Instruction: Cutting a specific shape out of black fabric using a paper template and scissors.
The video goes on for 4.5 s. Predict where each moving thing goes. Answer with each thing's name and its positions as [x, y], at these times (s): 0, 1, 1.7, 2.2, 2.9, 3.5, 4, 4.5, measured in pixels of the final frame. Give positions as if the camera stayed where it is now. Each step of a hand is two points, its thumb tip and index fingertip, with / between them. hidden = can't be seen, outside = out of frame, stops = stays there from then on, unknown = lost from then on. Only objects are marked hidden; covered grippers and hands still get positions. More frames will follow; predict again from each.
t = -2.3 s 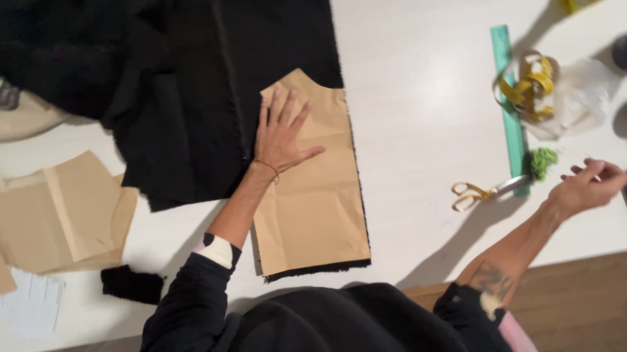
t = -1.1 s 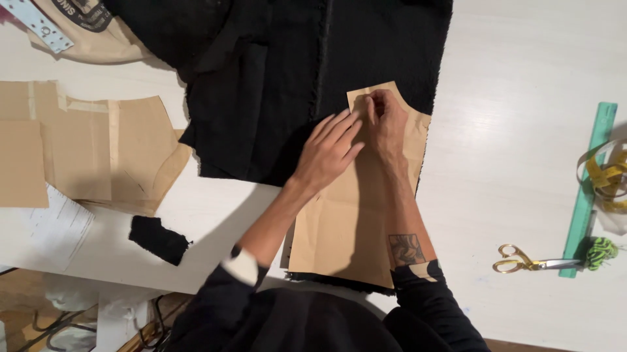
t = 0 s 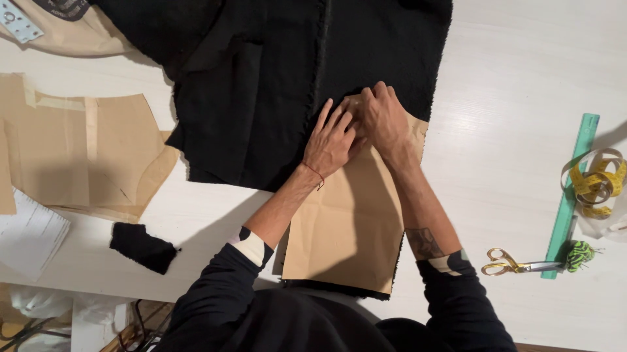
left hand: [363, 138]/[356, 125] [363, 141]/[357, 121] [371, 160]/[366, 111] [349, 230]/[345, 194] [330, 253]/[318, 223] [329, 250]/[324, 228] [329, 248]/[322, 224] [328, 240]/[320, 223]
right hand: [366, 115]/[368, 104] [369, 102]/[368, 97] [376, 127]/[394, 98] [581, 229]/[596, 230] [582, 244]/[591, 243] [585, 232]/[590, 229] [411, 219]/[415, 213] [343, 205]/[343, 192]

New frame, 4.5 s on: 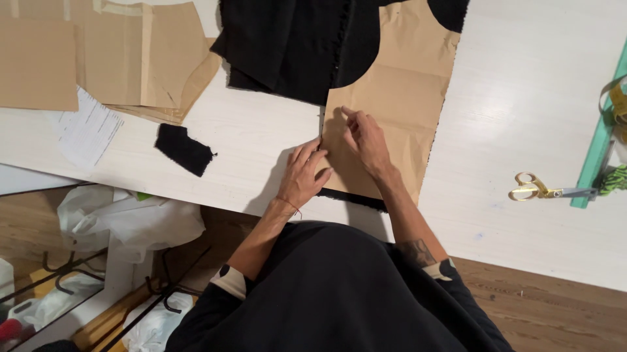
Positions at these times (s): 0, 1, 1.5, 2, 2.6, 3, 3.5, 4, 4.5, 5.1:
left hand: [331, 170]/[325, 153] [331, 120]/[319, 115] [326, 116]/[325, 124] [329, 113]/[322, 112] [332, 112]/[324, 114] [333, 112]/[324, 117] [332, 113]/[327, 110] [328, 116]/[318, 104] [327, 117]/[323, 108] [325, 117]/[322, 111]
right hand: [347, 131]/[347, 117] [344, 119]/[349, 113] [348, 115]/[353, 111] [345, 115]/[350, 110] [343, 112]/[350, 110] [346, 112]/[347, 109] [349, 109]/[349, 104] [346, 112]/[348, 106] [346, 114]/[344, 108] [345, 118]/[343, 112]

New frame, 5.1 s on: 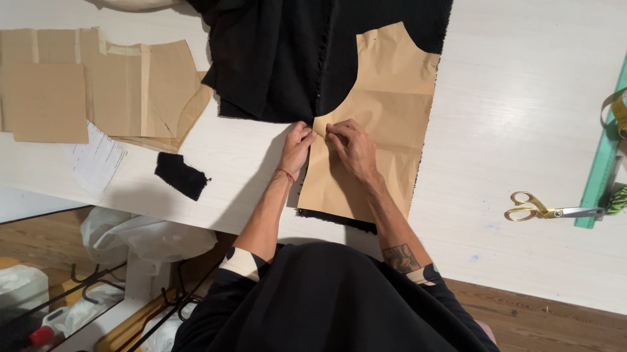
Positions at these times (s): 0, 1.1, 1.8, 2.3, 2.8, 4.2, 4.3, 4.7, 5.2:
gold-handled scissors: [550, 213] hidden [518, 223] [508, 228] [270, 191] [278, 134] [279, 134] [265, 154] [244, 140]
brown paper bodice template: [374, 127] [343, 130] stops
large black fabric: [290, 57] [290, 57] [290, 57] [290, 57] [301, 79] [302, 94] [302, 92] [293, 86] [281, 78]
left hand: [315, 132]/[314, 125] [313, 181]/[304, 152] [283, 176]/[283, 164] [285, 130]/[288, 124] [284, 132]/[283, 125] [286, 137]/[283, 131] [286, 137]/[283, 130] [271, 118]/[276, 109] [271, 116]/[281, 100]
right hand: [331, 135]/[329, 129] [373, 175]/[401, 151] [504, 216]/[502, 217] [499, 239]/[530, 241] [303, 198]/[291, 219] [287, 154]/[291, 173] [286, 155]/[289, 173] [276, 168]/[267, 185] [258, 153]/[246, 168]

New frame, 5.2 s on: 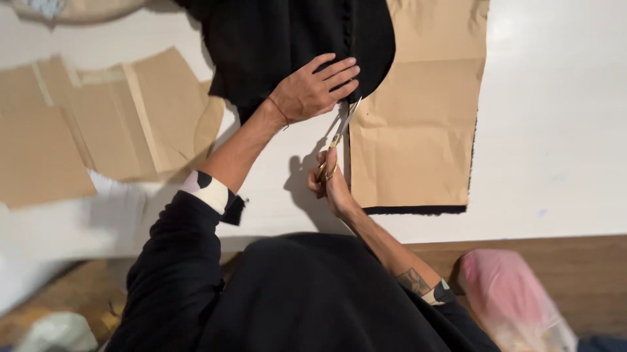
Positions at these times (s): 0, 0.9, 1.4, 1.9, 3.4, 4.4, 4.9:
gold-handled scissors: [334, 145] [327, 122] [332, 114] [331, 112] [350, 111] [367, 101] [371, 96]
large black fabric: [309, 44] outside outside outside outside outside outside
left hand: [337, 102]/[351, 83] [354, 101]/[362, 95] [352, 100]/[360, 94] [350, 98]/[358, 93] [345, 94]/[351, 89] stops
right hand: [335, 150]/[318, 166] [323, 128]/[299, 130] [324, 114]/[300, 117] [324, 114]/[300, 123] [346, 116]/[327, 130] [367, 104]/[348, 129] [369, 97]/[353, 124]

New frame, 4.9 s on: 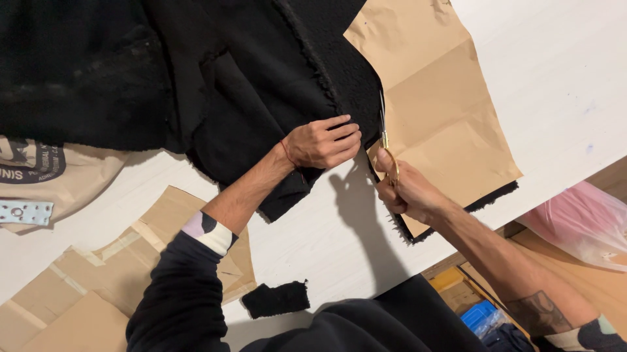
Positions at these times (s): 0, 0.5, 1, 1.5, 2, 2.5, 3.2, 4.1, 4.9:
gold-handled scissors: [385, 142] [388, 133] [393, 160] [427, 160] [412, 160] [398, 133] [398, 120] [409, 105] [407, 92]
large black fabric: [227, 81] [226, 81] [221, 89] [259, 81] [283, 83] [282, 79] [279, 82] [289, 83] [293, 78]
left hand: [352, 149]/[354, 140] [351, 148]/[352, 140] [352, 142]/[354, 134] [363, 140]/[382, 122] [369, 136]/[373, 123] [376, 140]/[380, 130] [379, 140]/[378, 135] [379, 142]/[376, 142] [381, 144]/[379, 141]
right hand: [386, 147]/[380, 174] [390, 139]/[389, 168] [408, 155]/[399, 188] [440, 148]/[429, 179] [426, 153]/[416, 185] [400, 138]/[395, 167] [400, 133]/[403, 155] [415, 113]/[416, 134] [420, 98]/[420, 121]

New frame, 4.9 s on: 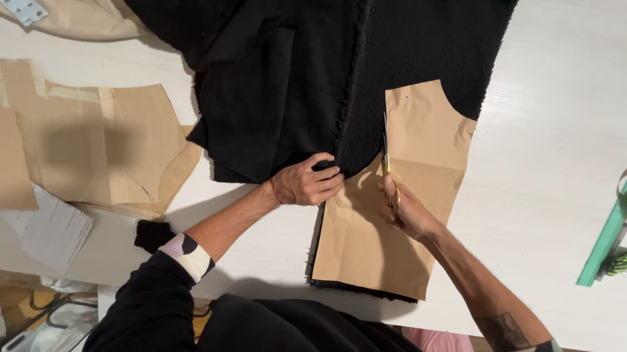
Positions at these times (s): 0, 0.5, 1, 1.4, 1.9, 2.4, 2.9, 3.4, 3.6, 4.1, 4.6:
gold-handled scissors: [386, 163] [388, 154] [390, 151] [389, 144] [390, 133] [392, 125] [380, 191] [457, 295] [530, 269] [587, 165] [599, 123]
large black fabric: [313, 78] [311, 78] [311, 77] [311, 76] [311, 75] [314, 77] [304, 81] [323, 94] [339, 111] [383, 140] [383, 140]
left hand: [337, 186]/[337, 183] [338, 188]/[337, 183] [336, 188]/[336, 185] [337, 190]/[336, 185] [336, 191]/[336, 187] [338, 190]/[337, 186] [335, 178]/[343, 176] [333, 153]/[340, 150] [361, 167]/[353, 160] [498, 138]/[466, 94] [535, 127]/[481, 79]
right hand: [391, 176]/[378, 193] [395, 166]/[382, 184] [389, 165]/[388, 182] [388, 156]/[385, 175] [394, 143]/[381, 164] [393, 133]/[378, 154] [385, 201]/[378, 211] [478, 318]/[434, 298] [542, 291]/[506, 281] [615, 174]/[597, 181] outside/[607, 145]

